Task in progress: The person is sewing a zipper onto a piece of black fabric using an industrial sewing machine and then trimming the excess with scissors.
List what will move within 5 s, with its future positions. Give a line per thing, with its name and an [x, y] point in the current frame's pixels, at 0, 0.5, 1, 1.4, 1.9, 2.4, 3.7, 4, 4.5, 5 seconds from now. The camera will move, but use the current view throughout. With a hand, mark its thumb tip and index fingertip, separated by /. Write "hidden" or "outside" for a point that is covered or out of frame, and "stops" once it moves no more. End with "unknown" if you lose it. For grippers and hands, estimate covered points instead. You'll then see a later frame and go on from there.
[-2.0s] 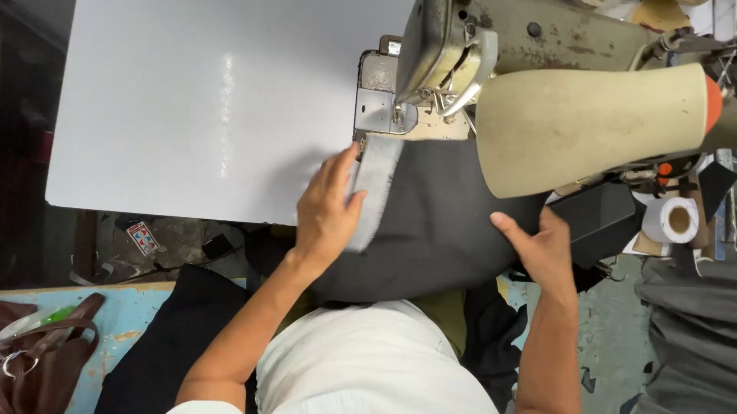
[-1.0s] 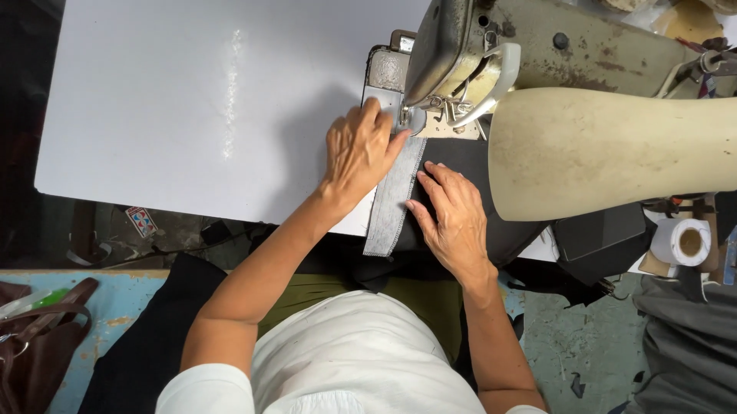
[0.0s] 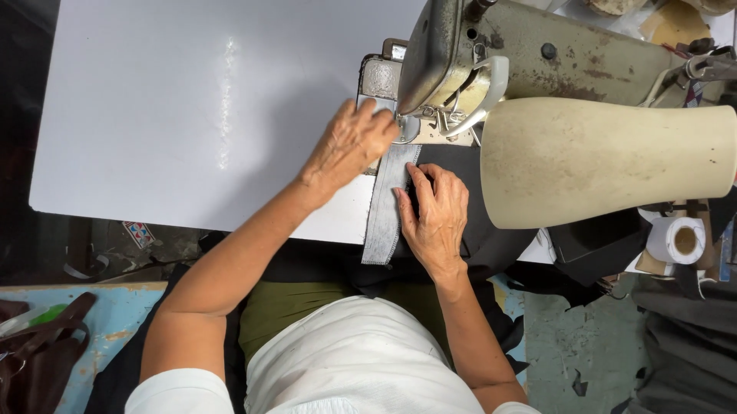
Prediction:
black fabric piece with grey facing strip: [470, 209] [469, 214] [469, 215] [458, 214] [462, 209] [460, 209] [430, 218] stops
left hand: [381, 125]/[380, 128] [348, 75]/[354, 76] [391, 206]/[391, 198] [371, 193]/[373, 188] [361, 183]/[376, 164] [368, 186]/[376, 165] [384, 169]/[392, 127] [384, 170]/[392, 126] [389, 150]/[395, 115] [392, 115]/[390, 102]
right hand: [398, 188]/[409, 167] [397, 184]/[407, 161] [416, 183]/[423, 163] [392, 181]/[396, 161] [385, 184]/[387, 152] [385, 167]/[389, 135] [399, 165]/[395, 131] stops

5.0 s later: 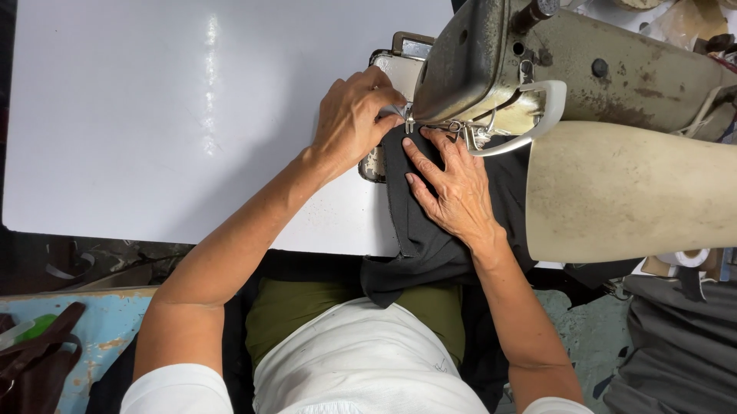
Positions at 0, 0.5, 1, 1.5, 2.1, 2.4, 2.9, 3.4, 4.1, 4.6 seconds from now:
black fabric piece with grey facing strip: [438, 232] [439, 231] [435, 230] [438, 232] [437, 231] [438, 233] [473, 205] [478, 203] stops
left hand: [402, 118]/[400, 105] [377, 104]/[385, 113] [374, 110]/[386, 113] [382, 125]/[390, 114] [383, 118]/[392, 110] [394, 115]/[397, 110] [387, 154]/[397, 139] [388, 168]/[410, 149] [376, 169]/[402, 147] [376, 162]/[400, 137]
right hand: [411, 172]/[407, 141] [410, 172]/[406, 141] [409, 170]/[407, 140] [413, 170]/[405, 142] [413, 168]/[404, 140] [410, 168]/[403, 139] [409, 188]/[416, 154] [409, 193]/[403, 167] [412, 188]/[404, 161] [414, 178]/[405, 151]

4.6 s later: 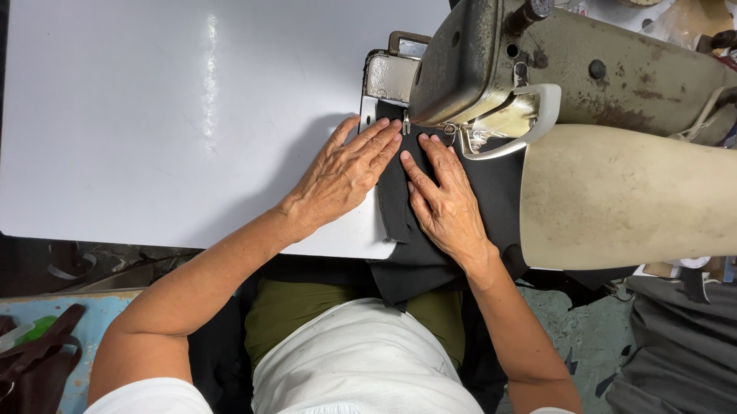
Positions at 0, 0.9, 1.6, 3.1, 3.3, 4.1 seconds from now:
black fabric piece with grey facing strip: [478, 205] [434, 236] [428, 250] [478, 205] [484, 204] [438, 226]
left hand: [373, 164]/[397, 140] [378, 149]/[399, 129] [413, 154]/[412, 161] [372, 175]/[395, 165] [371, 167]/[394, 158] [377, 153]/[398, 139]
right hand: [411, 180]/[402, 154] [409, 165]/[400, 141] [416, 189]/[409, 165] [421, 191]/[403, 165] [420, 186]/[401, 162] [421, 163]/[403, 140]

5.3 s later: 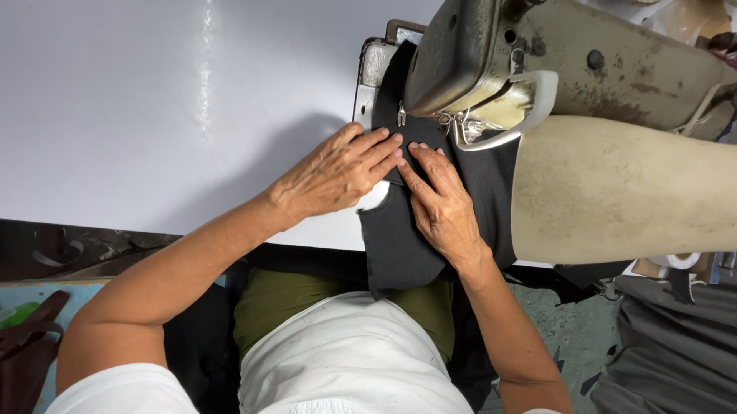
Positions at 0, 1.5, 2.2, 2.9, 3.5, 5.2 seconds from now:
black fabric piece with grey facing strip: [420, 230] [427, 211] [426, 206] [428, 194] [432, 199] [428, 190]
left hand: [376, 172]/[395, 157] [365, 142]/[388, 122] [366, 138]/[391, 114] [371, 128]/[394, 105] [369, 132]/[392, 108] [352, 280]/[350, 251]
right hand: [411, 179]/[395, 161] [425, 152]/[404, 131] [433, 150]/[416, 134] [498, 229]/[478, 221] [584, 215]/[586, 269] outside

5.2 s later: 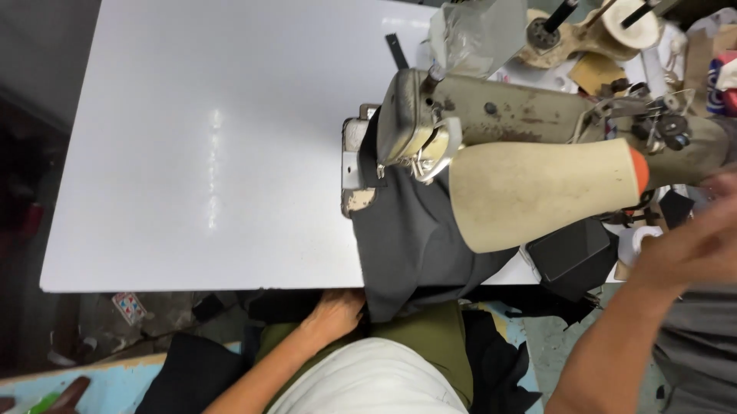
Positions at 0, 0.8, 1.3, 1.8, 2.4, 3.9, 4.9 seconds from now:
black fabric piece with grey facing strip: [415, 236] [382, 266] [289, 225] [275, 219] [270, 203] [281, 158] [277, 166]
left hand: [359, 328]/[354, 299] [226, 333]/[251, 293] [309, 204]/[290, 153] [340, 260]/[314, 202] [258, 211]/[242, 168] [373, 190]/[384, 190] [365, 229]/[377, 193]
right hand: [694, 225]/[660, 203] [505, 278]/[489, 269] [397, 265]/[387, 252] [402, 241]/[407, 227] [444, 180]/[447, 187] [383, 291]/[368, 265] unknown

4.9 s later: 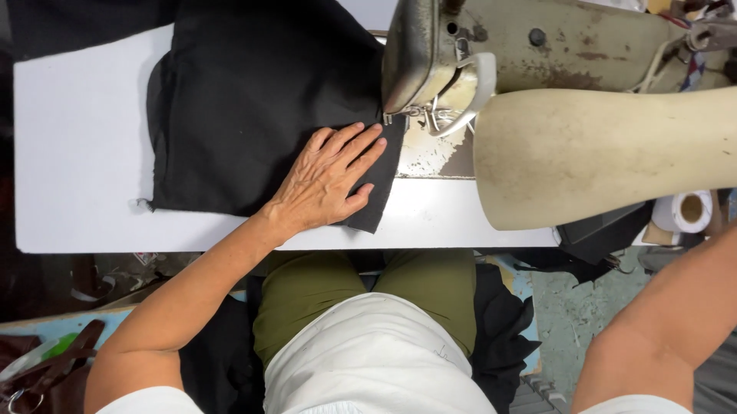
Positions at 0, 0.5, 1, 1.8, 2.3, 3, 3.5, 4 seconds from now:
black fabric piece with grey facing strip: [265, 109] [262, 106] [247, 123] [236, 164] [232, 167] [225, 164] [238, 166] [225, 138]
metal scissors: [490, 205] [490, 205] [484, 200] [476, 192] [409, 228] [407, 215] [440, 212] [394, 231]
left hand: [371, 185]/[386, 143] [370, 185]/[386, 144] [343, 210]/[365, 172] [357, 193]/[375, 160] [340, 202]/[375, 180] [337, 192]/[377, 159] [347, 214]/[348, 197] [307, 171]/[300, 180]

